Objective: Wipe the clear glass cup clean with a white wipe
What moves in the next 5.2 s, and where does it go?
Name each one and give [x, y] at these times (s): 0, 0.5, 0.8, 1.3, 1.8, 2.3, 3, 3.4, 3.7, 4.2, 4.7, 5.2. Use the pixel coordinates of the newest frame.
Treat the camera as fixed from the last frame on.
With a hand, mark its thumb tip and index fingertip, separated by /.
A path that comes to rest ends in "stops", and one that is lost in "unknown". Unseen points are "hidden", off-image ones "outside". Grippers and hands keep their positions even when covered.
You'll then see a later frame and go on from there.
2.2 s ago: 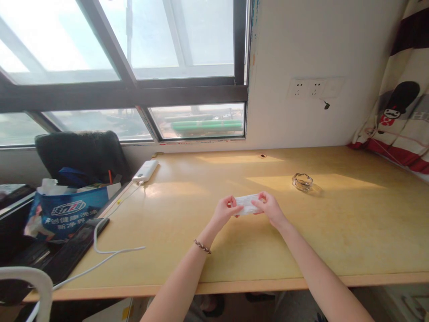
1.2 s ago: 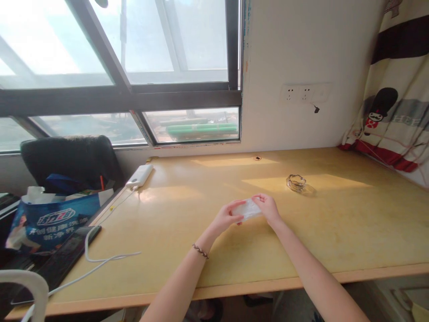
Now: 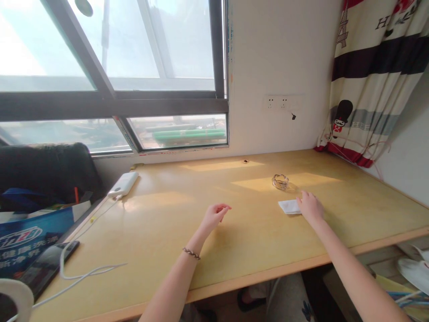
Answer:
left hand: [230, 208]/[232, 210] [223, 203]/[225, 193] [227, 203]/[231, 197] [225, 200]/[232, 201] stops
right hand: [298, 197]/[300, 193] [221, 207]/[221, 193] [224, 210]/[219, 196] [222, 205]/[216, 200] stops

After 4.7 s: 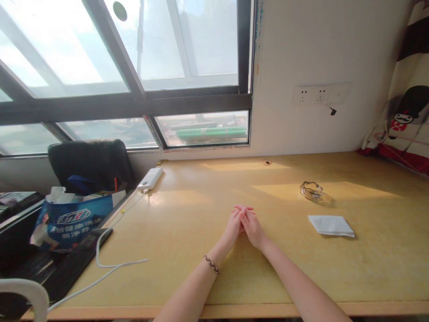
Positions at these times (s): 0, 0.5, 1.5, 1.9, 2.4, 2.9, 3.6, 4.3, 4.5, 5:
white wipe: [330, 225] [330, 225] [330, 225] [330, 225] [330, 225] [330, 225] [330, 225] [321, 217] [302, 215] [313, 216]
left hand: [246, 209]/[252, 210] [246, 208]/[252, 210] [246, 209]/[252, 209] [246, 209]/[252, 210] [246, 208]/[253, 210] [246, 208]/[252, 209] [255, 224]/[259, 214] [255, 228]/[252, 234] [256, 228]/[253, 235] [267, 224]/[264, 231]
right hand: [241, 213]/[234, 207] [242, 213]/[235, 206] [242, 213]/[234, 206] [242, 213]/[234, 207] [242, 213]/[234, 206] [241, 213]/[234, 206] [256, 212]/[255, 198] [299, 212]/[296, 209] [302, 205]/[302, 201] [308, 199]/[312, 198]

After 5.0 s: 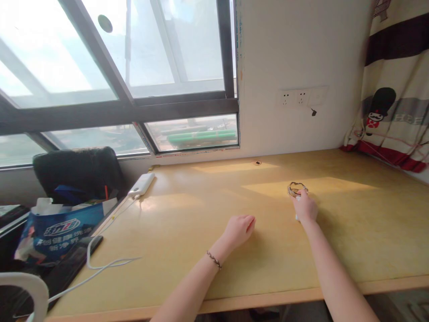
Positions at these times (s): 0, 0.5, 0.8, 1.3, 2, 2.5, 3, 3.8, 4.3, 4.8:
white wipe: [298, 211] [289, 216] [278, 223] [274, 222] [274, 218] [269, 206] [240, 223] [183, 207] [167, 220] hidden
clear glass cup: [297, 191] [275, 195] [249, 202] [180, 195] [178, 191] stops
left hand: [253, 221]/[251, 228] [270, 203]/[275, 197] [247, 214]/[246, 208] [180, 202]/[181, 201] [179, 198]/[180, 197] [231, 209]/[232, 210] [242, 211]/[247, 216] [181, 209]/[183, 213] [165, 226]/[163, 221] unknown
right hand: [293, 196]/[297, 195] [275, 201]/[278, 198] [265, 211]/[264, 203] [268, 204]/[265, 202] [272, 200]/[267, 199] [268, 206]/[271, 197] [250, 214]/[248, 206] [268, 197]/[270, 200] stops

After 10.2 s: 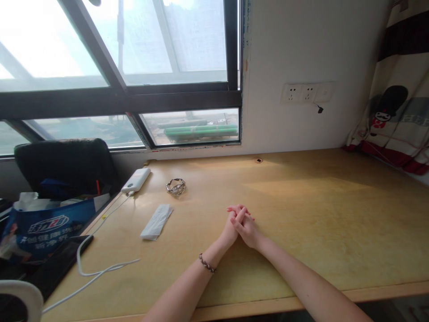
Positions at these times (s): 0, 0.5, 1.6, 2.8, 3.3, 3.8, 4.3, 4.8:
white wipe: [157, 222] [157, 222] [152, 228] [245, 226] [240, 224] [247, 228] [247, 228] [238, 216]
clear glass cup: [176, 187] [176, 187] [176, 187] [175, 189] [175, 189] [239, 198] [237, 207] [215, 200]
left hand: [244, 211]/[246, 211] [244, 211]/[246, 211] [174, 207]/[171, 205] [188, 193]/[180, 182] [183, 194]/[180, 189] [237, 207]/[240, 206] [235, 205]/[238, 206] [215, 201]/[217, 201]
right hand: [232, 218]/[229, 209] [232, 218]/[229, 209] [236, 215]/[236, 204] [245, 209]/[245, 216] [240, 212]/[238, 212] [249, 199]/[250, 190] [247, 202]/[244, 195] [240, 217]/[239, 218]

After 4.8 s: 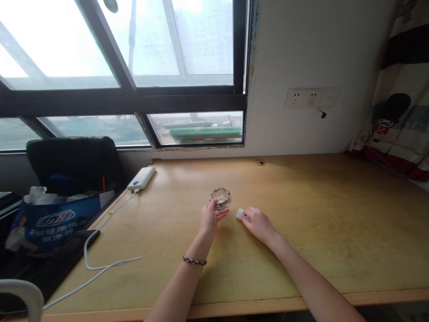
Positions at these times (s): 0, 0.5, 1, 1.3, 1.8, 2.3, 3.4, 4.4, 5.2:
white wipe: [241, 216] [260, 202] [251, 211] [251, 208] [251, 214] [254, 219] [251, 226] [252, 225] [253, 228]
clear glass cup: [220, 199] [243, 210] [242, 210] [243, 210] [241, 213] [244, 212] stops
left hand: [219, 200]/[220, 201] [239, 209]/[239, 211] [241, 209]/[238, 210] [245, 213]/[241, 209] [243, 212]/[242, 210] [253, 226]/[247, 202] [241, 210]/[245, 211] [244, 215]/[245, 205] [240, 209]/[246, 212]
right hand: [243, 217]/[242, 218] [261, 198]/[262, 198] [252, 201]/[250, 202] [247, 207]/[245, 203] [247, 208]/[245, 212] [248, 207]/[249, 219] [246, 208]/[248, 219] [247, 207]/[247, 215] [248, 207]/[249, 215]

